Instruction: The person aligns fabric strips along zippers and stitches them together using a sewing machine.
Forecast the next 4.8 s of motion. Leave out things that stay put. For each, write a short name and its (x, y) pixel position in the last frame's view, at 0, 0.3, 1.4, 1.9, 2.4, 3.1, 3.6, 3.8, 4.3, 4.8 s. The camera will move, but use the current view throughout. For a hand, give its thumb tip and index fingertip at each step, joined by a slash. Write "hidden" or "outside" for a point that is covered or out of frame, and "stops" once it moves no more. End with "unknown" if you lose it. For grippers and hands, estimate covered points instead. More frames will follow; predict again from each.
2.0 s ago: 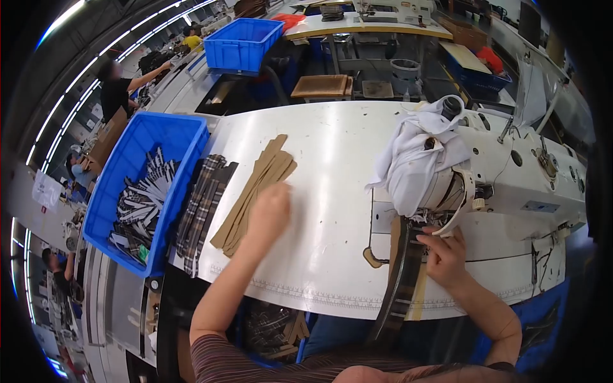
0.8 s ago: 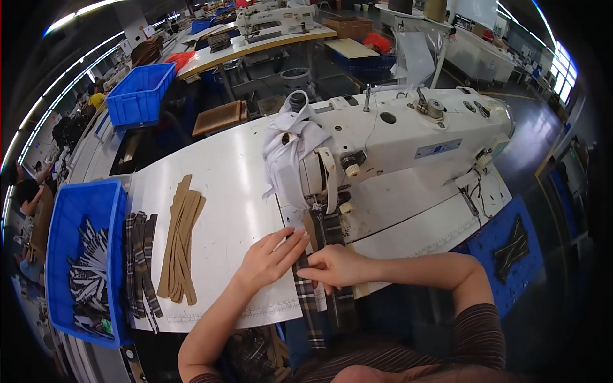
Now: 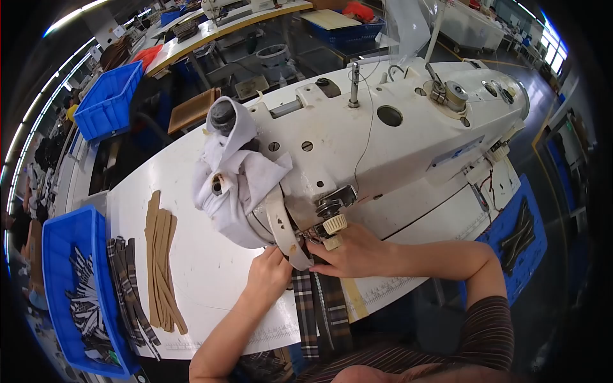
dark zipper with plaid edging: (331, 297) (331, 299) (333, 296) (332, 293) (335, 294) (331, 279) (330, 281) stops
plaid fabric strip: (305, 306) (305, 307) (304, 301) (304, 298) (307, 298) (310, 286) (315, 286) (312, 289) (311, 289) (309, 295)
left hand: (282, 263)/(299, 240) (283, 262)/(300, 238) (290, 258)/(295, 239) (287, 259)/(294, 239) (288, 262)/(299, 244) (288, 250)/(297, 235) (300, 263)/(306, 245) (309, 275)/(310, 264) (316, 275)/(309, 272) (323, 288)/(311, 282)
right hand: (314, 270)/(314, 246) (315, 272)/(320, 250) (319, 272)/(316, 249) (317, 267)/(313, 246) (322, 263)/(319, 249) (358, 205)/(347, 200) (342, 346)/(338, 331) (341, 347)/(337, 334) (340, 335)/(338, 328) (341, 324)/(340, 318)

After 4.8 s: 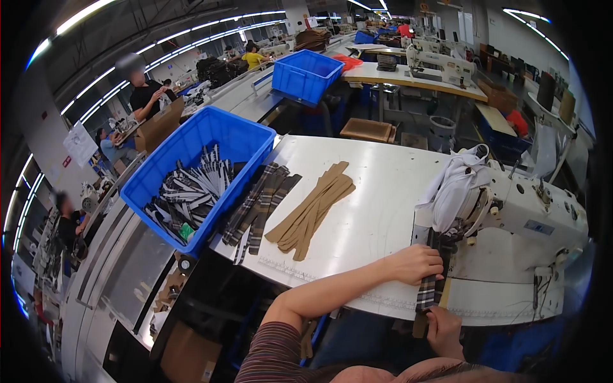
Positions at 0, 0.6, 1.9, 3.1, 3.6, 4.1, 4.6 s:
tan fabric strip: (420, 326) (420, 319) (417, 303) stops
left hand: (440, 278)/(435, 271) (419, 314)/(406, 313) (412, 330)/(415, 334) (410, 329)/(412, 337) stops
right hand: (429, 315)/(431, 310) (440, 300)/(439, 305) (421, 336)/(425, 329) (420, 338)/(419, 334) (423, 336)/(419, 333) stops

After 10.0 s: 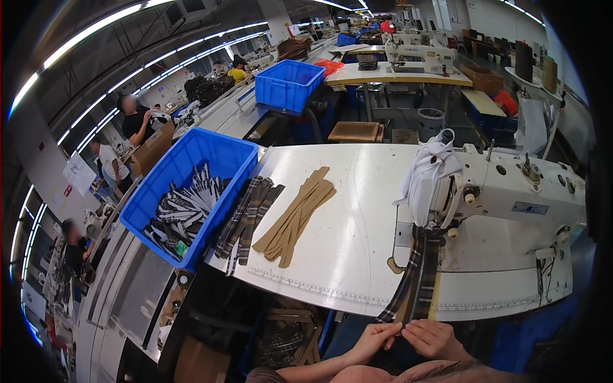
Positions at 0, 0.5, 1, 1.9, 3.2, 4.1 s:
left hand: (400, 324)/(395, 340) (400, 323)/(395, 340) (401, 324)/(395, 341) (400, 325)/(396, 339) (392, 351)/(396, 345) (394, 333)/(404, 326)

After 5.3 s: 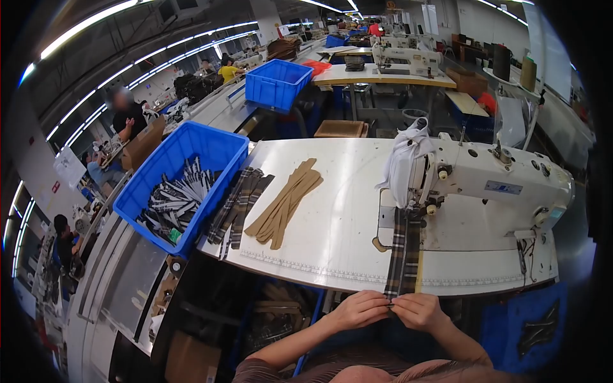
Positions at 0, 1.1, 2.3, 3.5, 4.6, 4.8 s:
left hand: (383, 311)/(386, 306) (382, 307)/(386, 301) (381, 308)/(388, 301) (423, 351)/(433, 345) (390, 242)/(402, 230) (392, 241)/(405, 230)

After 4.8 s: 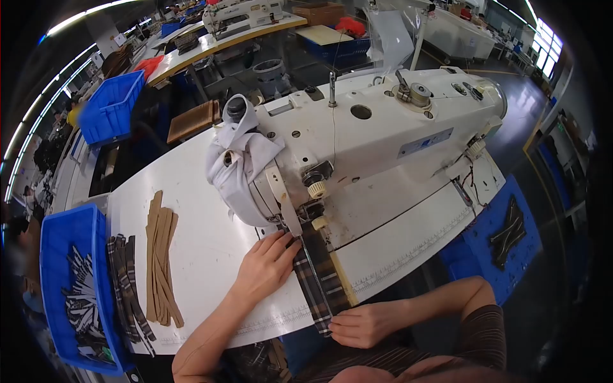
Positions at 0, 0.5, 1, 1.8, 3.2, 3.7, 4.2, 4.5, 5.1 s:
dark zipper with plaid edging: (326, 277) (325, 277) (323, 267) (306, 257) (298, 238) (246, 237) (199, 235) (173, 232) (159, 310)
plaid fabric strip: (308, 282) (309, 284) (306, 274) (297, 262) hidden hidden hidden hidden hidden
tan fabric strip: hidden hidden hidden hidden hidden hidden hidden (166, 236) (153, 318)
left hand: (289, 259)/(297, 241) (292, 254)/(295, 240) (294, 255)/(295, 242) (290, 258)/(292, 247) (281, 243)/(287, 234) (276, 243)/(280, 234) (246, 150)/(248, 145) (159, 200)/(166, 194) (134, 283)/(142, 274)
right hand: (346, 334)/(338, 330) (346, 332)/(338, 326) (339, 308)/(331, 301) (321, 264)/(316, 261) (316, 236)/(305, 231) (324, 229)/(319, 224) (338, 228)/(327, 228) (331, 218)/(325, 213) (329, 214)/(327, 209)

